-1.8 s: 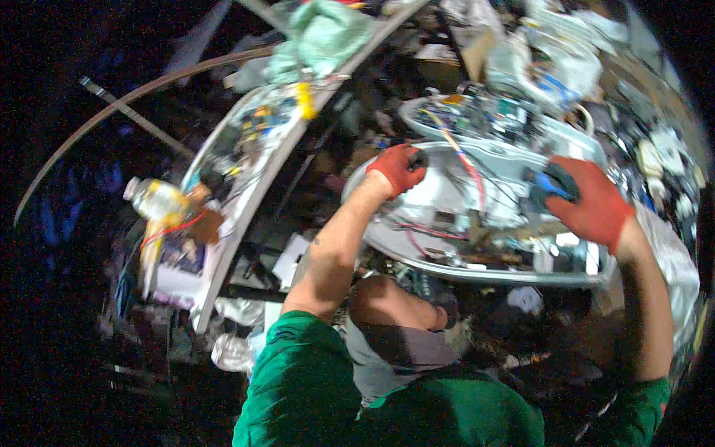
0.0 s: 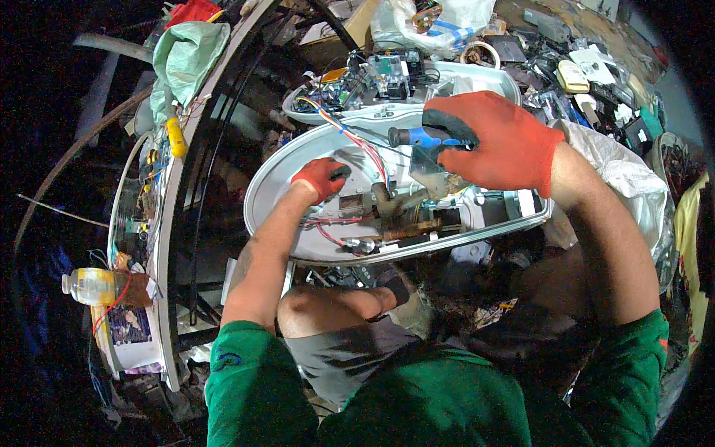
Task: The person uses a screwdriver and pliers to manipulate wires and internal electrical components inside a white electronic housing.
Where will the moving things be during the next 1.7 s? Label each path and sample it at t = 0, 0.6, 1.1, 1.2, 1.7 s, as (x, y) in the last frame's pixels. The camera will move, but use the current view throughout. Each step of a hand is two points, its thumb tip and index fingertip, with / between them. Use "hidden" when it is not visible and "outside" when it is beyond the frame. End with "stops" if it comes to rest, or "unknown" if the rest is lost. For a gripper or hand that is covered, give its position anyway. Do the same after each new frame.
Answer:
blue-handled screwdriver: (418, 137) (405, 130) (422, 134) (422, 136) (484, 123)
left hand: (344, 182)/(346, 172) (280, 180)/(276, 164) (143, 246)/(134, 230) (154, 235)/(146, 219) (251, 187)/(255, 168)
right hand: (452, 150)/(440, 125) (441, 149)/(426, 102) (442, 159)/(429, 110) (444, 158)/(433, 104) (491, 166)/(480, 117)

